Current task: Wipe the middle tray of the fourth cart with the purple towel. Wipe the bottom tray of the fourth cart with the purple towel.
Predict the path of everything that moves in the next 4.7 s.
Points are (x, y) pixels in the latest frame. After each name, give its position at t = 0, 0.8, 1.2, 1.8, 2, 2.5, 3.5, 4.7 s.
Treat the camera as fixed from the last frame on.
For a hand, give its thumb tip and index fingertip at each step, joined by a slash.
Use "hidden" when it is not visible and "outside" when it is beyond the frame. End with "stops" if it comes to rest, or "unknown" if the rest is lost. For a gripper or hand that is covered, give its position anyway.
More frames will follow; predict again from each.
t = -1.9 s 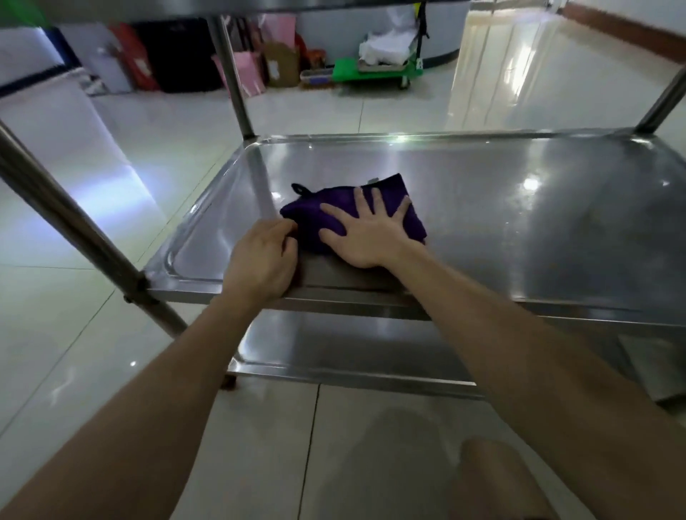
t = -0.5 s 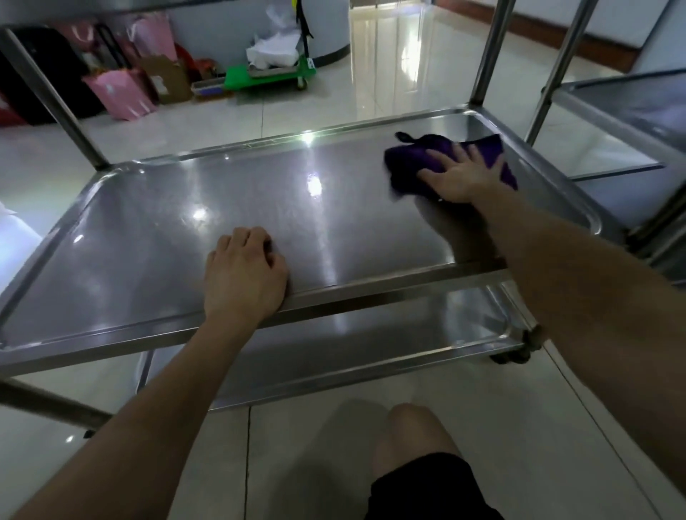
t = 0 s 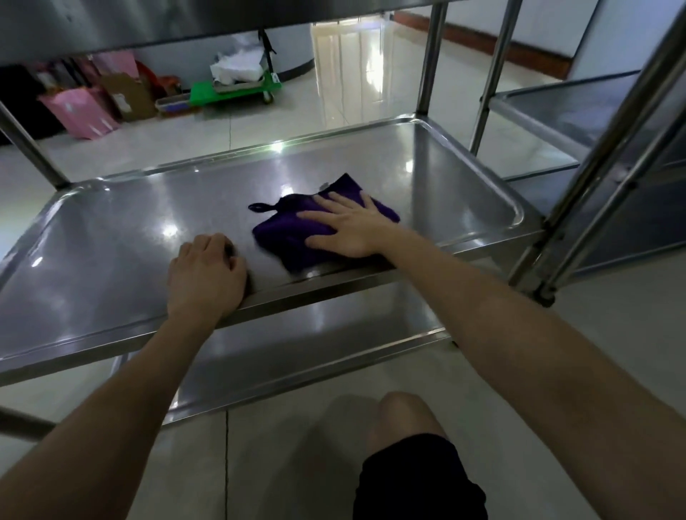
purple towel: (322, 222) (422, 221) (378, 178) (333, 256) (333, 258) (245, 318) (193, 384) (163, 385)
left hand: (236, 258)/(228, 254) (236, 258)/(230, 258) (238, 256)/(232, 254) (276, 282)/(256, 250) (295, 315)/(290, 279) (161, 305)/(162, 302) (144, 386)/(129, 376) (57, 394)/(61, 412)
right hand: (307, 239)/(303, 212) (400, 236)/(399, 206) (344, 191)/(358, 167) (343, 303)/(303, 239) (342, 299)/(304, 240) (325, 329)/(324, 313) (231, 385)/(248, 350) (121, 413)/(139, 372)

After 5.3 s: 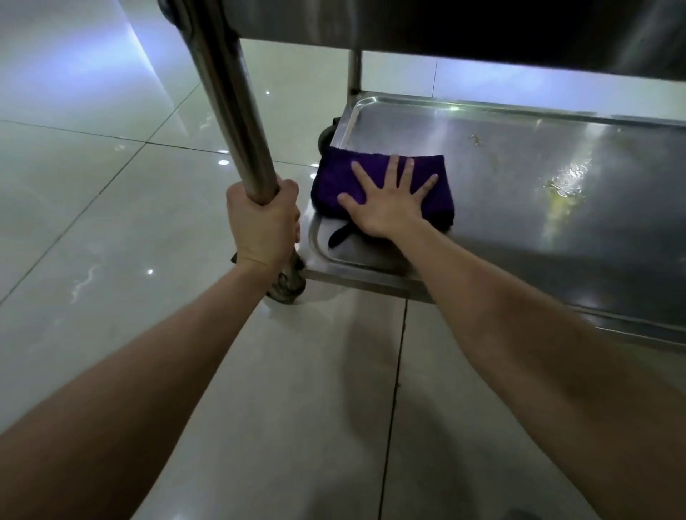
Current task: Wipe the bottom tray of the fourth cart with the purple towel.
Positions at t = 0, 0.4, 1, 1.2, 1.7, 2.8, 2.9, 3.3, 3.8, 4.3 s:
purple towel: (383, 190) (455, 239) (437, 189) (372, 206) (507, 252) (398, 228) (445, 240) (524, 254) (598, 227) (525, 242)
left hand: (290, 188)/(282, 201) (292, 185)/(289, 198) (290, 187)/(286, 202) (291, 187)/(290, 200) (290, 190)/(287, 206) (289, 189)/(285, 213) (287, 175)/(276, 200) (456, 293)/(429, 257) (477, 297)/(433, 231) (465, 292)/(429, 229)
right hand: (341, 193)/(361, 163) (414, 247)/(433, 211) (395, 187)/(423, 160) (333, 212)/(358, 179) (463, 256)/(486, 220) (359, 241)/(375, 203) (403, 252)/(419, 213) (477, 261)/(500, 223) (547, 219)/(580, 195) (491, 258)/(495, 216)

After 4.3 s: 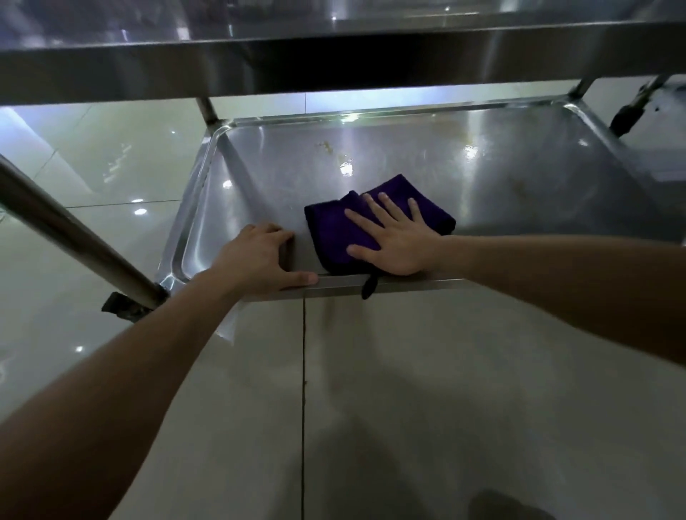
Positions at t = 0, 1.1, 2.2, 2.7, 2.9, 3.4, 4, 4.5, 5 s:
purple towel: (375, 224) (514, 218) (541, 184) (517, 237) (541, 230) (529, 191) (626, 222) (486, 229) (432, 198)
left hand: (323, 280)/(293, 233) (474, 278)/(427, 216) (460, 268)/(425, 206) (451, 280)/(422, 214) (454, 283)/(421, 216) (449, 283)/(423, 215) (466, 283)/(423, 217) (426, 277)/(387, 212) (357, 287)/(331, 221)
right hand: (349, 245)/(350, 208) (465, 227)/(481, 192) (507, 183)/(514, 161) (477, 244)/(483, 213) (505, 235)/(510, 206) (488, 194)/(498, 169) (586, 215)/(595, 192) (450, 241)/(454, 208) (386, 203)/(401, 175)

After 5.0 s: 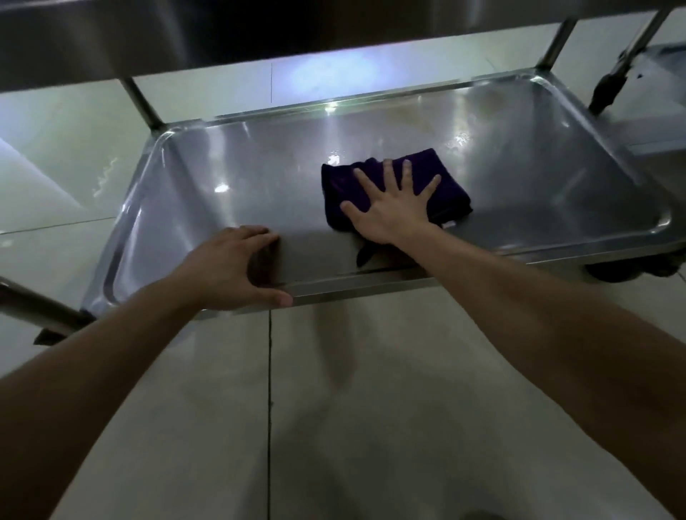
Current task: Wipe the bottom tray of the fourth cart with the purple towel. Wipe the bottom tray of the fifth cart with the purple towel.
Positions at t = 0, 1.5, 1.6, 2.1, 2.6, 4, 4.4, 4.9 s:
purple towel: (394, 193) (220, 269) (230, 280) (187, 307) outside hidden hidden hidden
left hand: (303, 303)/(281, 228) (183, 324)/(141, 244) (180, 326)/(138, 243) (82, 420)/(100, 320) outside unknown
right hand: (344, 202)/(361, 170) (191, 317)/(186, 253) (215, 333)/(191, 271) (186, 303)/(154, 302) outside unknown

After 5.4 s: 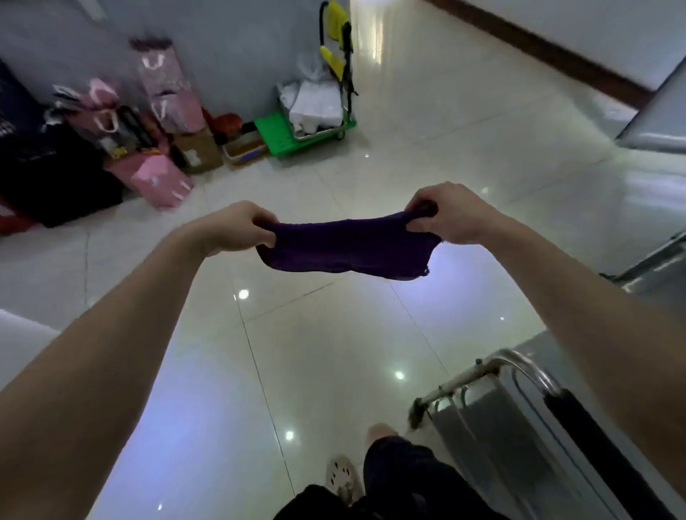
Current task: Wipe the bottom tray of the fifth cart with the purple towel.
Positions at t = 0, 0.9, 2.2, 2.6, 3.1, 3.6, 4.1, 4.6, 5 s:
purple towel: (349, 247) (494, 126) outside (670, 165) (613, 235) (551, 296) (558, 334) (558, 340) (585, 338)
left hand: (269, 242)/(286, 238) (485, 88)/(470, 100) outside (668, 164)/outside (613, 229)/(622, 234) (568, 297)/(582, 299) (574, 319)/(584, 321) (614, 312)/(615, 311) (617, 310)/(606, 308)
right hand: (413, 224)/(409, 219) (539, 118)/(548, 125) outside (669, 172)/(677, 166) (617, 235)/(617, 238) (541, 306)/(549, 307) (546, 330)/(552, 346) (554, 327)/(569, 340) (583, 324)/(598, 337)

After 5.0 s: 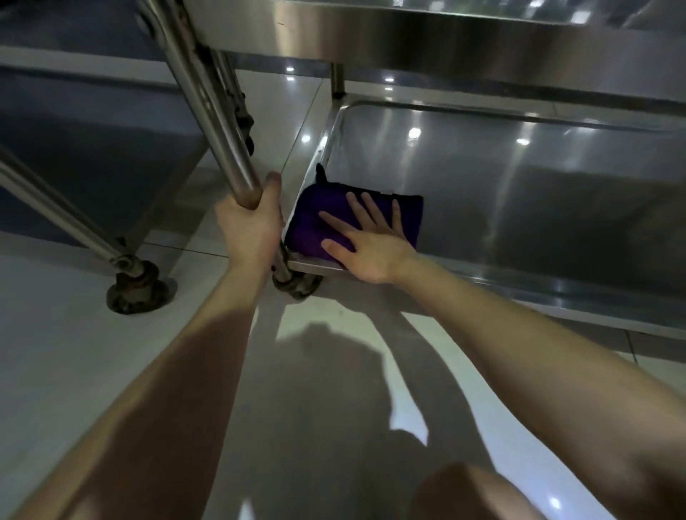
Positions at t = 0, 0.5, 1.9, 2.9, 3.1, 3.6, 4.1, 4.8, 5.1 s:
purple towel: (354, 223) (369, 149) (356, 171) (482, 234) (513, 198) (406, 164) (431, 232) (457, 237) (540, 244)
left hand: (273, 178)/(278, 203) (276, 174)/(277, 194) (285, 176)/(285, 197) (402, 274)/(348, 190) (408, 270)/(339, 204) (404, 268)/(330, 200) (406, 265)/(335, 186) (439, 276)/(413, 170) (494, 287)/(452, 187)
right hand: (326, 241)/(324, 211) (338, 160)/(344, 139) (326, 183)/(331, 160) (454, 244)/(455, 213) (481, 205)/(488, 180) (376, 176)/(378, 153) (402, 246)/(404, 216) (421, 235)/(414, 204) (508, 235)/(506, 203)

